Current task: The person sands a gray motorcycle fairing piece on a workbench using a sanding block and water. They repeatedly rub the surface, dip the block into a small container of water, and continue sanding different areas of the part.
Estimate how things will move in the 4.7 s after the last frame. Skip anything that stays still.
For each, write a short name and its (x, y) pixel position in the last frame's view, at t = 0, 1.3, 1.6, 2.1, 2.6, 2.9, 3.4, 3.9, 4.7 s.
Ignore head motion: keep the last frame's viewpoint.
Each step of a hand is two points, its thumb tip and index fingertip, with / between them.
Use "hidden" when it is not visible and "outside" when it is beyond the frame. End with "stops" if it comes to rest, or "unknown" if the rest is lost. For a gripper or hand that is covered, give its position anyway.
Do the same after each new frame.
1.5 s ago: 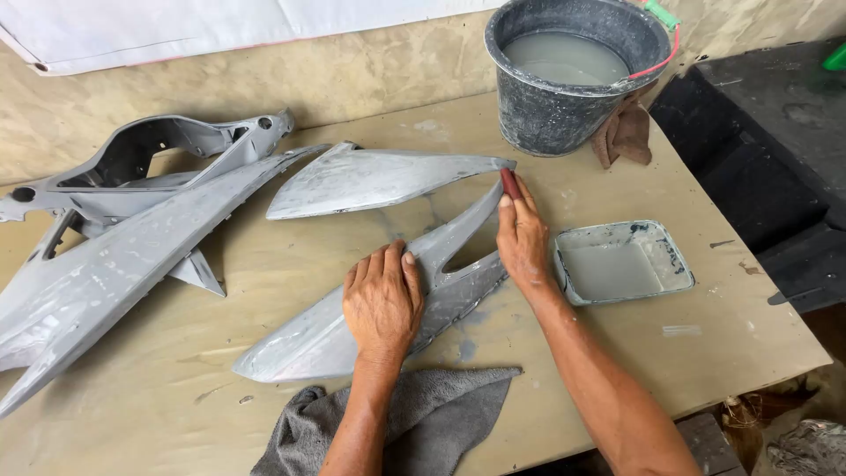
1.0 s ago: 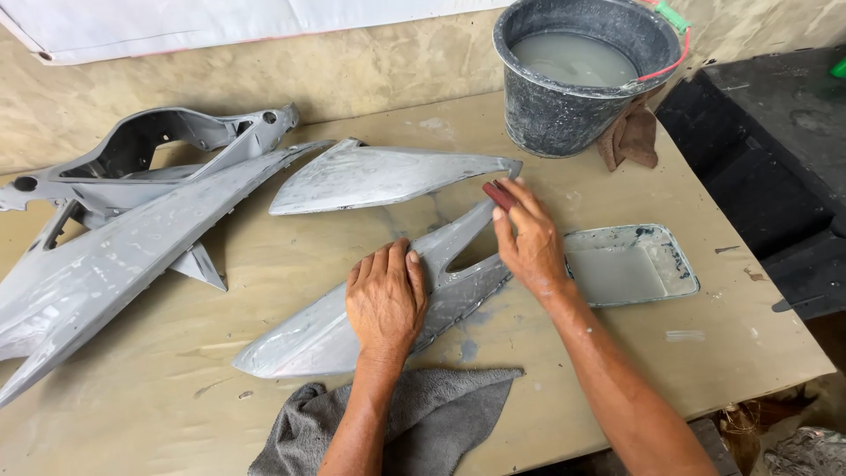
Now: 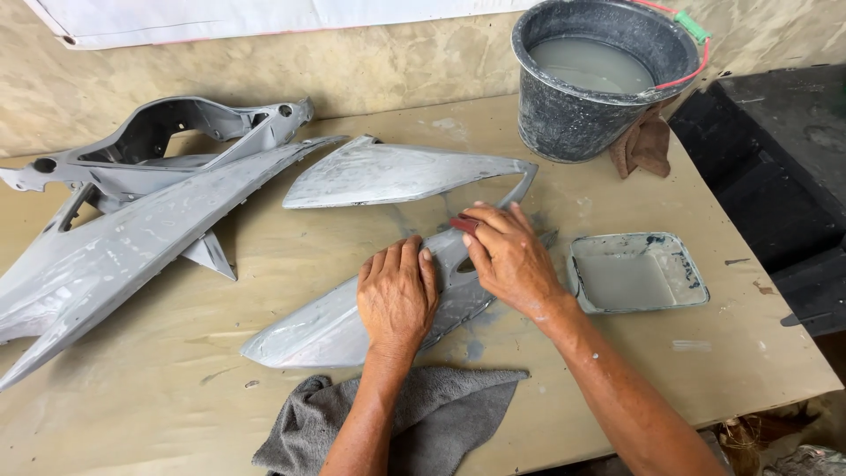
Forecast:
dark red sanding block: (465, 225) (466, 225) (442, 247) (463, 238) (496, 216) (468, 242) (497, 210) (468, 220) (435, 230)
right hand: (466, 237)/(464, 233) (468, 236)/(467, 235) (445, 260)/(442, 253) (463, 250)/(458, 239) (494, 229)/(491, 214) (470, 253)/(464, 237) (497, 222)/(491, 210) (469, 233)/(467, 230) (440, 240)/(446, 249)

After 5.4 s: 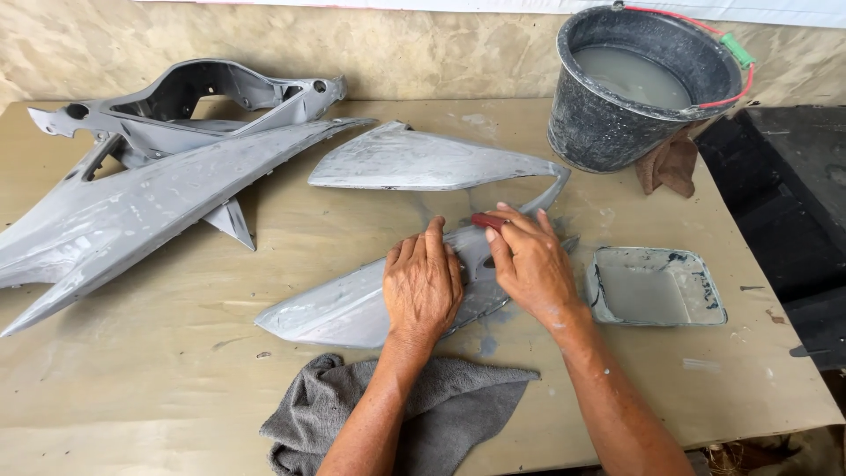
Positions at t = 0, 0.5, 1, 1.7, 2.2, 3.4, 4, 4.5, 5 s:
dark red sanding block: (490, 221) (493, 226) (481, 244) (538, 211) (537, 214) (540, 221) (526, 231) (514, 236) (496, 240)
left hand: (445, 246)/(439, 219) (446, 247)/(441, 221) (460, 246)/(452, 230) (468, 246)/(457, 226) (472, 248)/(456, 226) (462, 242)/(458, 225) stops
right hand: (489, 234)/(486, 231) (493, 237)/(487, 231) (479, 257)/(476, 244) (532, 224)/(532, 206) (532, 228)/(532, 210) (532, 236)/(537, 211) (522, 248)/(518, 229) (510, 252)/(507, 236) (491, 257)/(489, 234)

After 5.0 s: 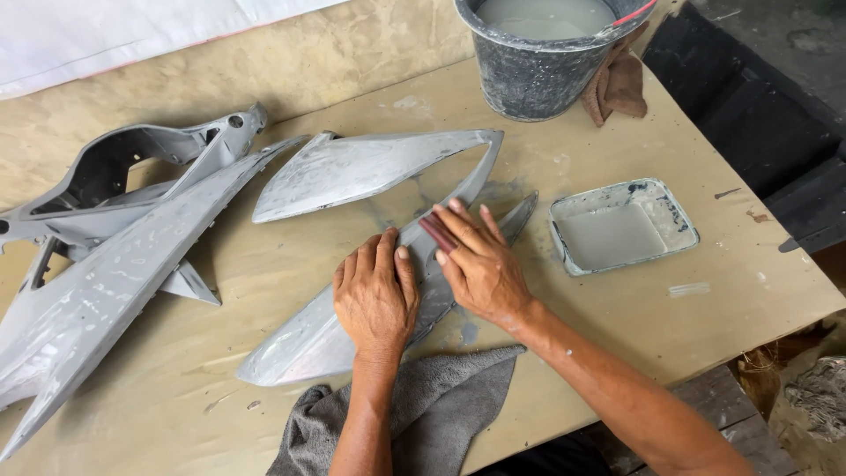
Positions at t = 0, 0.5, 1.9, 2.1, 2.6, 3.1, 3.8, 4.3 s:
dark red sanding block: (439, 233) (421, 238) (453, 193) (480, 167) (463, 197) (445, 210) (397, 273) (397, 286)
gray forked fairing piece: (383, 282) (381, 285) (378, 289) (380, 288) (380, 287) (385, 285) (384, 301) (381, 300)
left hand: (400, 248)/(393, 231) (400, 247)/(391, 230) (402, 253)/(389, 237) (402, 252)/(388, 236) (400, 252)/(391, 233) (406, 262)/(389, 237) (377, 329)/(318, 297) (376, 331)/(319, 299)
right hand: (439, 251)/(431, 228) (422, 255)/(418, 235) (451, 206)/(450, 199) (476, 181)/(478, 176) (461, 215)/(459, 195) (443, 224)/(439, 208) (398, 289)/(393, 270) (399, 300)/(388, 279)

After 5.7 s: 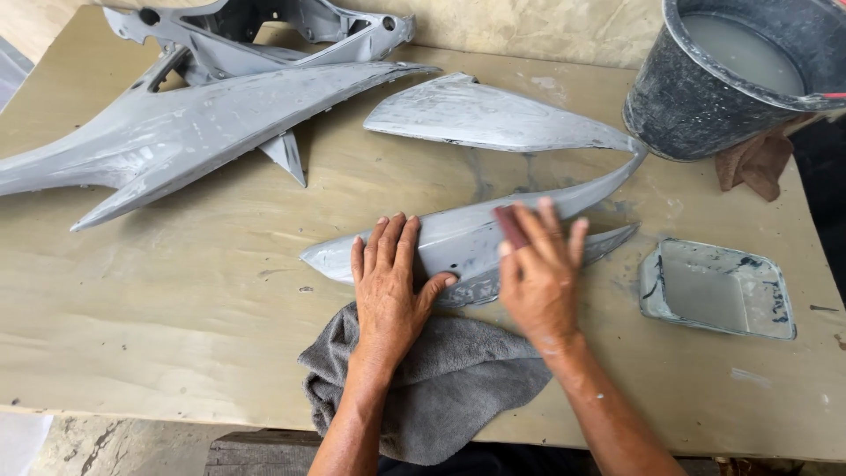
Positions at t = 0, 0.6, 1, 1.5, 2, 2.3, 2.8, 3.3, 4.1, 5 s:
dark red sanding block: (512, 226) (510, 215) (519, 209) (520, 212) (552, 189) (545, 201) (535, 214) (520, 224) (572, 198) (571, 179)
gray forked fairing piece: (472, 246) (463, 247) (467, 247) (477, 253) (509, 247) (520, 246) (513, 241) (512, 233) (513, 235) (500, 233)
left hand: (459, 280)/(417, 217) (456, 281)/(414, 220) (428, 285)/(388, 227) (433, 298)/(383, 225) (475, 296)/(422, 236) (513, 301)/(458, 236) (484, 301)/(453, 238) (485, 295)/(454, 236) (484, 298)/(454, 238) (482, 296)/(464, 237)
right hand: (506, 243)/(506, 228) (505, 228)/(504, 214) (515, 223)/(515, 211) (515, 227)/(515, 214) (550, 205)/(549, 196) (545, 216)/(544, 214) (534, 228)/(532, 221) (519, 241)/(518, 234) (567, 211)/(567, 206) (567, 193)/(570, 189)

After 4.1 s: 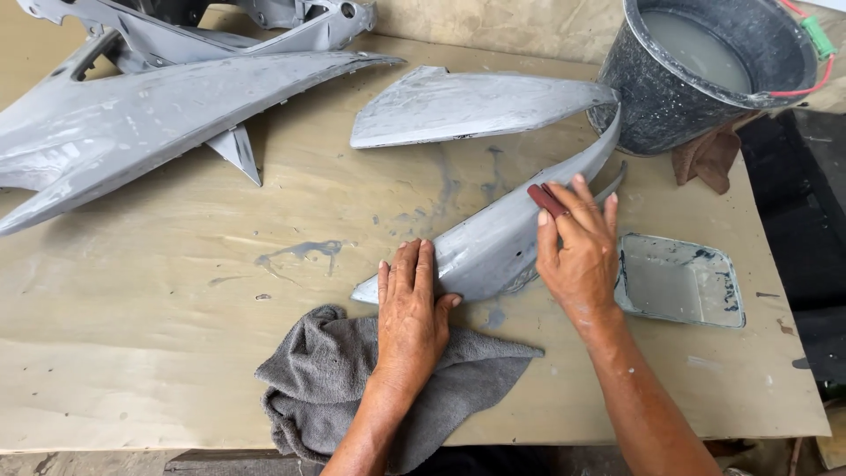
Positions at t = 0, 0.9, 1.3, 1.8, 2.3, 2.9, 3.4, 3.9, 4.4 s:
dark red sanding block: (546, 200) (545, 180) (532, 179) (535, 171) (534, 176) (490, 225) (660, 232) hidden hidden
gray forked fairing piece: (496, 242) (482, 241) (482, 242) (481, 241) (481, 242) (490, 244) (540, 253) (619, 267) (619, 267)
left hand: (461, 303)/(428, 242) (458, 301)/(439, 241) (458, 301)/(438, 242) (457, 300)/(439, 241) (458, 300)/(439, 241) (467, 301)/(438, 243) (529, 302)/(512, 246) (614, 259)/(611, 261) (635, 279)/(630, 279)
right hand: (541, 214)/(541, 208) (541, 195)/(543, 191) (533, 189)/(532, 192) (534, 178)/(540, 190) (537, 187)/(537, 198) (489, 240)/(484, 229) (658, 247)/(643, 251) (650, 281)/(647, 276) (677, 304)/(676, 307)

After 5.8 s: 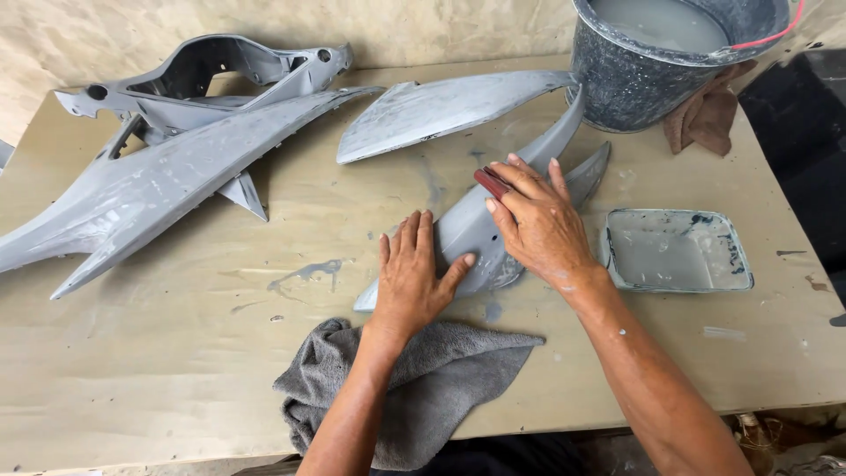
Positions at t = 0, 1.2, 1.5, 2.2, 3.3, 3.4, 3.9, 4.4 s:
dark red sanding block: (493, 182) (484, 205) (470, 217) (492, 185) (477, 202) (475, 208) (487, 193) (500, 171)
gray forked fairing piece: (480, 231) (462, 214) (457, 210) (451, 207) (437, 212) stops
right hand: (490, 201)/(495, 197) (483, 219)/(485, 211) (470, 232)/(470, 222) (491, 199)/(492, 187) (477, 217)/(477, 211) (475, 220)/(475, 214) (488, 206)/(486, 202) (501, 183)/(502, 185)

